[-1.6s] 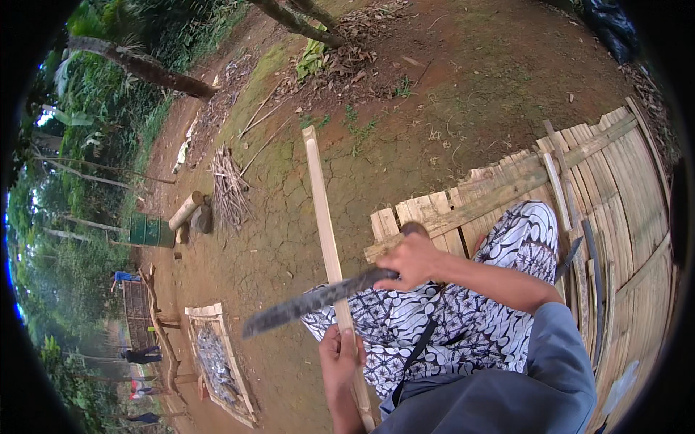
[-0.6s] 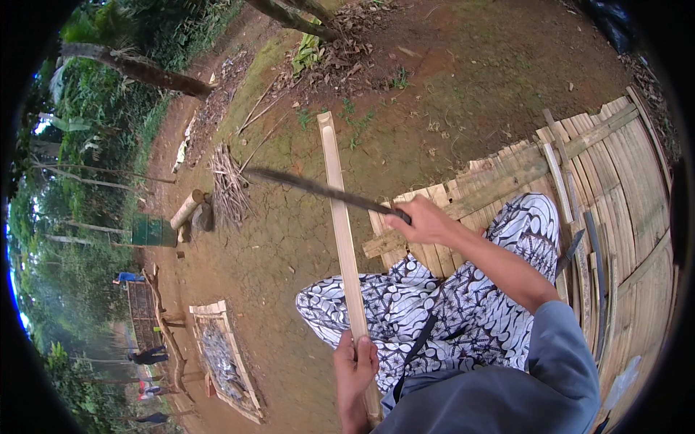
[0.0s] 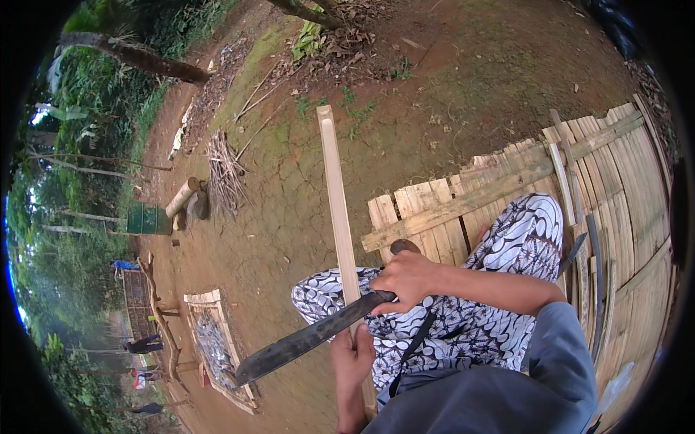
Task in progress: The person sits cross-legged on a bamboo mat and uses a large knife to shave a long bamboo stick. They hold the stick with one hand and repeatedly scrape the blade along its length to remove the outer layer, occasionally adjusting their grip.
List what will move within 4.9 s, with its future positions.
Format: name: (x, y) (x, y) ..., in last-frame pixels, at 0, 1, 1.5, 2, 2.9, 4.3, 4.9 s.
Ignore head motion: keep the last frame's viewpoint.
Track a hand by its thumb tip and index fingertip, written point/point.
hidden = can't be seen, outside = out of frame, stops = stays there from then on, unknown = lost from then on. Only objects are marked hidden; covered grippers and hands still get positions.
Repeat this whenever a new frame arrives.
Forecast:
large dark machete: (324, 329) (331, 292) (348, 160) (333, 341) (321, 285) (323, 265) (334, 317)
long flat bamboo stick: (346, 264) (334, 272) (339, 271) (336, 263) (330, 264) (324, 277) (333, 274)
left hand: (365, 327)/(364, 317) (352, 330)/(354, 331) (361, 340)/(361, 347) (356, 333)/(358, 331) (352, 329)/(352, 333) (351, 332)/(353, 346) (358, 345)/(356, 352)
right hand: (378, 313)/(390, 290) (381, 278)/(395, 257) (388, 203)/(407, 206) (380, 318)/(388, 289) (379, 281)/(395, 263) (378, 267)/(395, 247) (384, 280)/(394, 259)

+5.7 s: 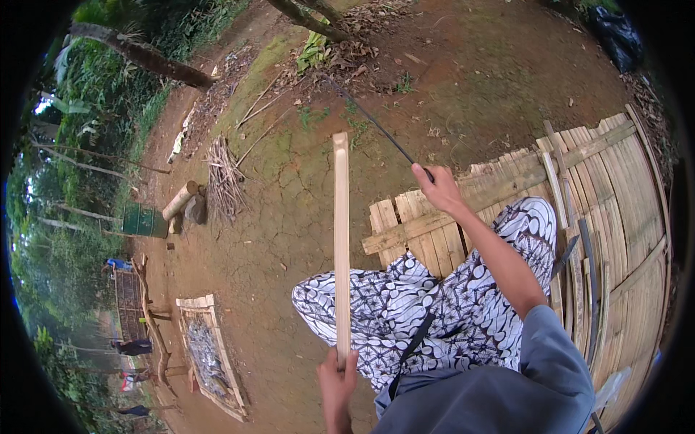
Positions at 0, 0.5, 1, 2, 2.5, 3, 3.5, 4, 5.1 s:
large dark machete: (382, 130) (320, 288) (324, 296) (328, 253) (328, 244) (325, 236) (324, 242) (356, 160) (354, 171)
long flat bamboo stick: (342, 277) (343, 265) (329, 262) (341, 259) (343, 258) (342, 266) (344, 270) (349, 268) (356, 283)
left hand: (356, 354)/(350, 361) (362, 314)/(373, 316) (352, 307)/(360, 314) (358, 314)/(366, 319) (361, 316)/(370, 320) (362, 323)/(368, 326) (366, 325)/(372, 329) (370, 342)/(377, 349) (367, 345)/(370, 352)
right hand: (413, 167)/(429, 188) (377, 286)/(392, 273) (377, 292)/(391, 272) (381, 263)/(398, 248) (383, 256)/(404, 242) (379, 252)/(399, 240) (380, 253)/(400, 240) (398, 195)/(414, 207) (392, 210)/(410, 209)

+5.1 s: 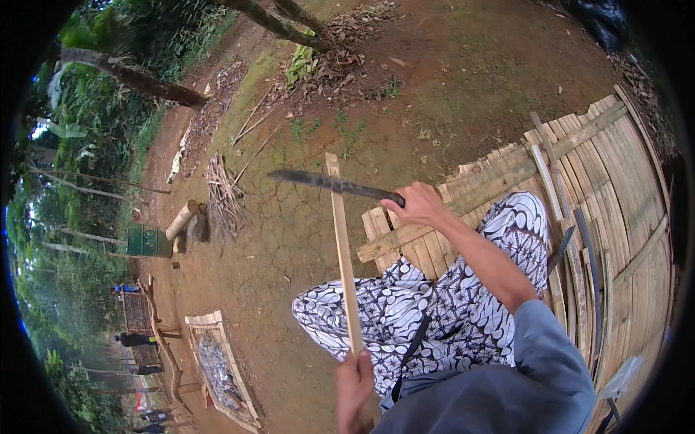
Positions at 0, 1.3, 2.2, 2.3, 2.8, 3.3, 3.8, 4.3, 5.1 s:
large dark machete: (339, 186) (329, 318) (325, 213) (319, 266) (329, 284) (330, 319) (333, 320) (329, 267) (320, 271)
long flat bamboo stick: (350, 294) (340, 279) (327, 286) (322, 280) (331, 276) (326, 286) (334, 281) (326, 281) (343, 277)
left hand: (364, 353)/(368, 359) (354, 322)/(363, 335) (346, 328)/(354, 341) (347, 326)/(355, 338) (349, 331)/(356, 342) (337, 328)/(342, 317) (338, 329)/(349, 326) (334, 333)/(347, 330) (347, 332)/(363, 334)
right hand: (379, 220)/(398, 217) (372, 293)/(383, 272) (371, 242)/(390, 236) (372, 262)/(388, 248) (380, 266)/(391, 246) (376, 300)/(388, 279) (375, 289)/(389, 273) (377, 262)/(394, 252) (377, 269)/(391, 259)

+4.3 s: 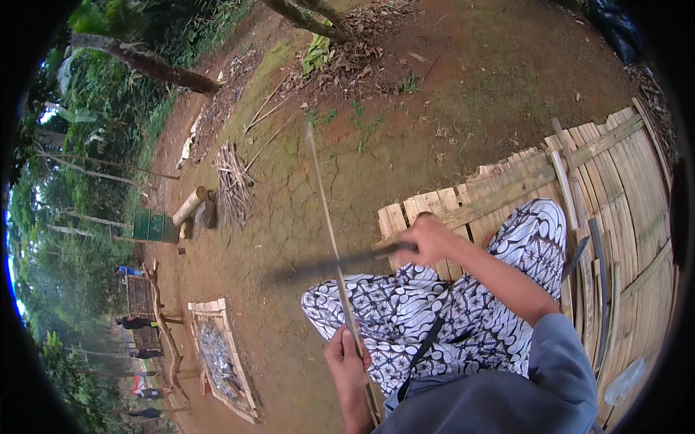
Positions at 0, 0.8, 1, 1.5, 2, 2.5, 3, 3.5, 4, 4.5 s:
large dark machete: (343, 263) (334, 265) (348, 248) (333, 326) (333, 324) (338, 323) (332, 302) (329, 322) (336, 300) (335, 321)
long flat bamboo stick: (340, 277) (359, 273) (359, 282) (354, 291) (344, 285) (339, 279) (327, 281) (321, 283) (322, 275) (323, 275)
left hand: (345, 331)/(358, 328) (359, 330)/(375, 333) (359, 339)/(374, 342) (348, 320)/(372, 326) (340, 325)/(364, 329) (340, 325)/(357, 330) (332, 325)/(351, 328) stops
right hand: (394, 260)/(411, 250) (394, 267)/(407, 257) (396, 253)/(414, 245) (383, 312)/(399, 293) (385, 306)/(402, 289) (388, 304)/(405, 286) (389, 300)/(403, 284) (388, 308)/(400, 290) (389, 296)/(405, 278) (390, 302)/(405, 282)

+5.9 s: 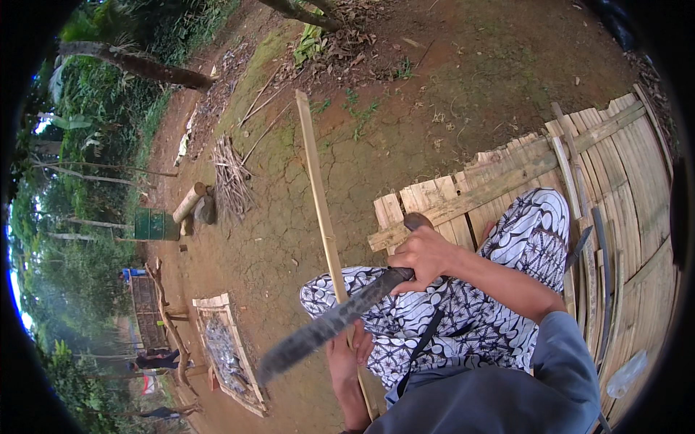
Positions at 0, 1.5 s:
large dark machete: (339, 318) (347, 290)
long flat bamboo stick: (332, 258) (349, 271)
left hand: (333, 317)/(358, 323) (346, 333)/(368, 338)
right hand: (392, 284)/(408, 261) (398, 263)/(410, 243)

